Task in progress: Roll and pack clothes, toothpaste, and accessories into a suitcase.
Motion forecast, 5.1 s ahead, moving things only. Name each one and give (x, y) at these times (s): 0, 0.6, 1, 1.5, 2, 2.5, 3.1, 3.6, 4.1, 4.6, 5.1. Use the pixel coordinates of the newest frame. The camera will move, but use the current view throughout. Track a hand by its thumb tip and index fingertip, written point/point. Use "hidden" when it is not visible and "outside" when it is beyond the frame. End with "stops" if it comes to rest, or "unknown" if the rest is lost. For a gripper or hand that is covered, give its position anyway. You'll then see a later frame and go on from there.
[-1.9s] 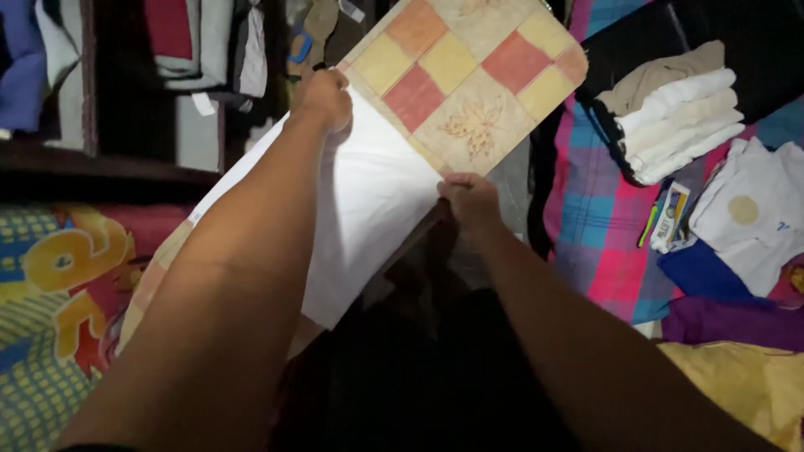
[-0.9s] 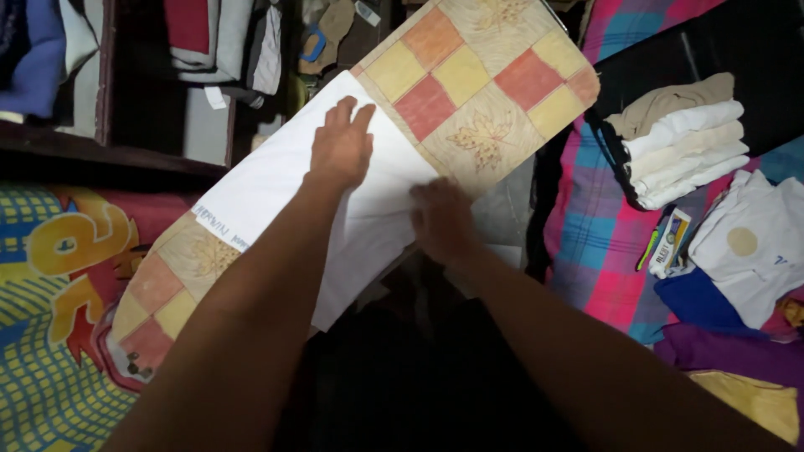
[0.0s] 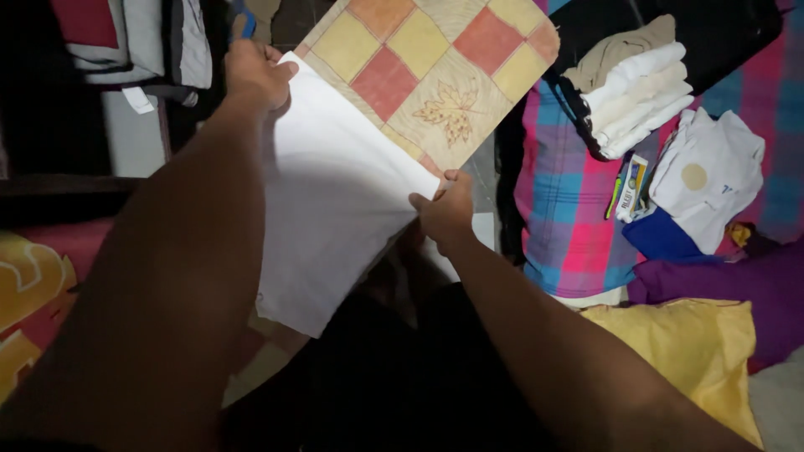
white T-shirt with blue lettering: (320, 201) (314, 191) (308, 189) (321, 195) (322, 194) (296, 196) (283, 222) (272, 203) (253, 222) (247, 209) (247, 207)
left hand: (293, 66)/(279, 67) (271, 113)/(261, 112) (262, 115)/(235, 95) (239, 151)/(216, 137) (244, 173)/(242, 159) (288, 274)/(275, 236) (277, 325)/(259, 299) (371, 223)/(383, 229) (370, 202)/(390, 210) (369, 177)/(384, 193) (365, 179)/(370, 185)
right hand: (410, 198)/(445, 175) (399, 219)/(430, 205) (386, 218)/(427, 201) (389, 240)/(431, 215) (385, 258)/(429, 226) (417, 227)/(464, 193) (412, 163)/(426, 133) (297, 92)/(291, 50) (238, 99)/(252, 87) (242, 94)/(252, 82) (247, 92)/(243, 67)

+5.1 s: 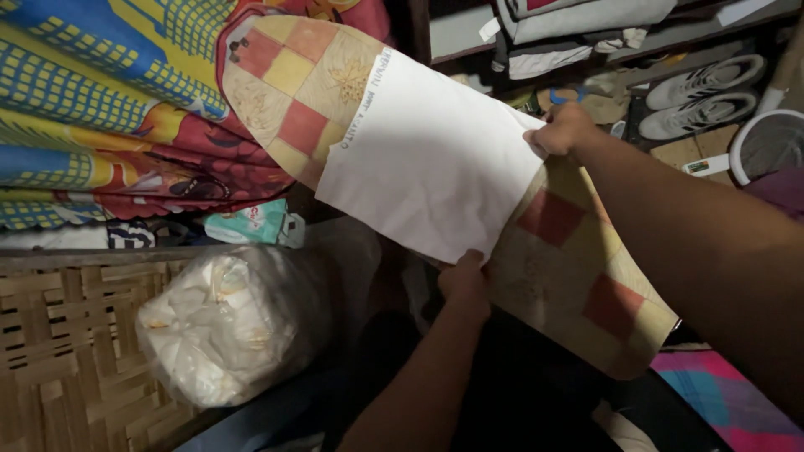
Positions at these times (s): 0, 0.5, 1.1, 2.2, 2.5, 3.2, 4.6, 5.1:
white T-shirt with blue lettering: (428, 158) (531, 182) (558, 228) (500, 250) (503, 255) (488, 240) (507, 241) (492, 251)
left hand: (478, 254)/(472, 258) (535, 276)/(515, 257) (459, 222)/(484, 197) (383, 274)/(394, 263) (379, 271)/(388, 259) (435, 265)/(453, 232) (502, 166)/(511, 129) (398, 254)/(402, 217)
right hand: (526, 138)/(546, 130) (648, 192)/(664, 198) (593, 305)/(594, 311) (518, 353)/(544, 363) (528, 366)/(553, 367) (481, 293)/(520, 273) (571, 212)/(613, 188) (510, 326)/(554, 309)

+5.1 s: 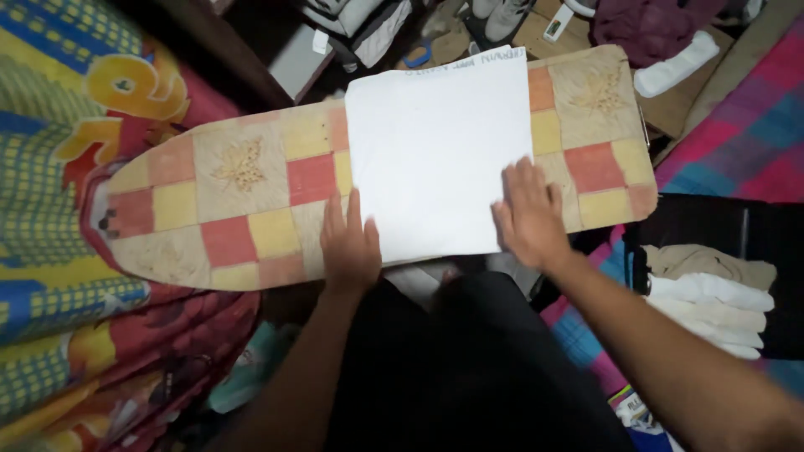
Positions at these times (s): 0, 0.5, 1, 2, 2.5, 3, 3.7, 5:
white T-shirt with blue lettering: (440, 157) (428, 159) (429, 170) (433, 167) stops
left hand: (371, 221)/(351, 189) (387, 285)/(393, 257) (392, 271)/(399, 250) (383, 255)/(384, 250) (383, 247)/(382, 246) (377, 248)/(378, 241) (389, 267)/(394, 246) (384, 256)/(397, 237)
right hand: (499, 203)/(518, 164) (485, 270)/(472, 242) (489, 259)/(471, 248) (510, 242)/(503, 235) (502, 239)/(511, 234) (502, 235)/(514, 236) (499, 249)/(489, 236) (508, 251)/(495, 230)

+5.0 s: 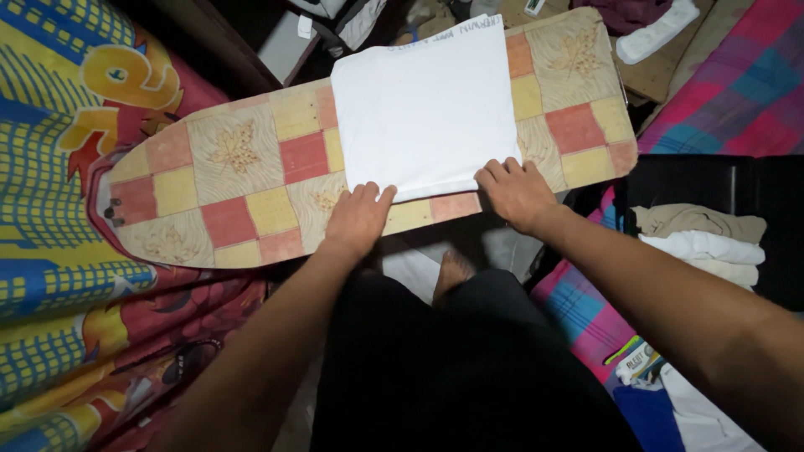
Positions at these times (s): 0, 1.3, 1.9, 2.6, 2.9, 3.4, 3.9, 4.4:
white T-shirt with blue lettering: (426, 114) (423, 109) (427, 106) (431, 106) (425, 102) (422, 95) stops
left hand: (379, 209)/(390, 189) (393, 207)/(386, 181) (376, 191)/(385, 167) (377, 169)/(387, 162) (378, 172)/(391, 165) (381, 165)/(390, 149) (384, 151)/(392, 132) (384, 159)/(390, 136)
right hand: (500, 195)/(485, 176) (477, 187)/(476, 167) (493, 167)/(483, 152) (485, 150)/(480, 148) (482, 147)/(471, 139) (465, 171)/(470, 137) (469, 136)/(466, 127) (476, 137)/(461, 118)

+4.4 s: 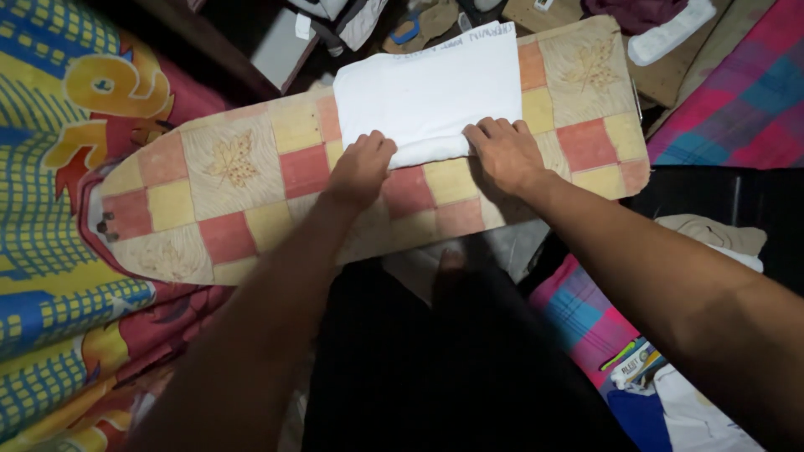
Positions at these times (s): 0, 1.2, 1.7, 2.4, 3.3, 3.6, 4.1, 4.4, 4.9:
white T-shirt with blue lettering: (428, 102) (434, 136) (435, 138) (438, 126) (433, 114) (426, 107) (420, 101) (419, 94) (423, 84)
left hand: (387, 175)/(394, 152) (392, 190)/(396, 174) (393, 198)/(392, 177) (399, 174)/(400, 158) (385, 136)/(390, 129) (380, 130)/(384, 108) (383, 116)/(385, 95) (379, 107)/(382, 92) (373, 96)/(377, 76)
right hand: (483, 153)/(467, 133) (480, 175)/(471, 162) (485, 180)/(471, 161) (492, 152)/(475, 143) (475, 140)/(468, 111) (477, 108)/(467, 96) (463, 119)/(460, 68) (470, 96)/(456, 68) (478, 82)/(464, 50)

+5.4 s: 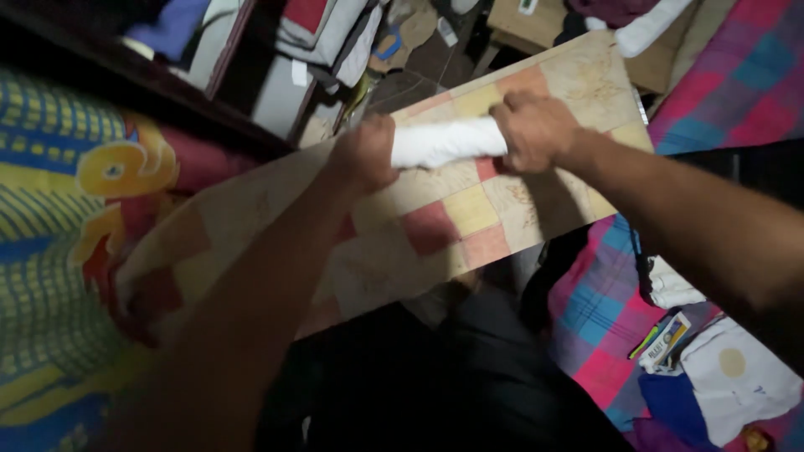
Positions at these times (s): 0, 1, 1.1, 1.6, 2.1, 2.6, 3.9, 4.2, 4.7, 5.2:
white T-shirt with blue lettering: (447, 141) (752, 299) (768, 297) outside (762, 167) (738, 151) (705, 169) (706, 170) (698, 173) (679, 171)
left hand: (393, 167)/(387, 131) (660, 266)/(696, 247) (676, 264)/(708, 247) (721, 207)/(751, 191) (703, 165)/(729, 143) (689, 156)/(710, 133) (677, 176)/(663, 165) (665, 174)/(657, 163) (663, 173)/(659, 163) (649, 171)/(641, 169)
right hand: (504, 157)/(501, 119) (791, 345)/outside outside outside (783, 189)/(791, 171) (765, 155)/(772, 143) (735, 184)/(720, 167) (734, 183)/(721, 161) (728, 181)/(719, 168) (708, 192)/(704, 176)

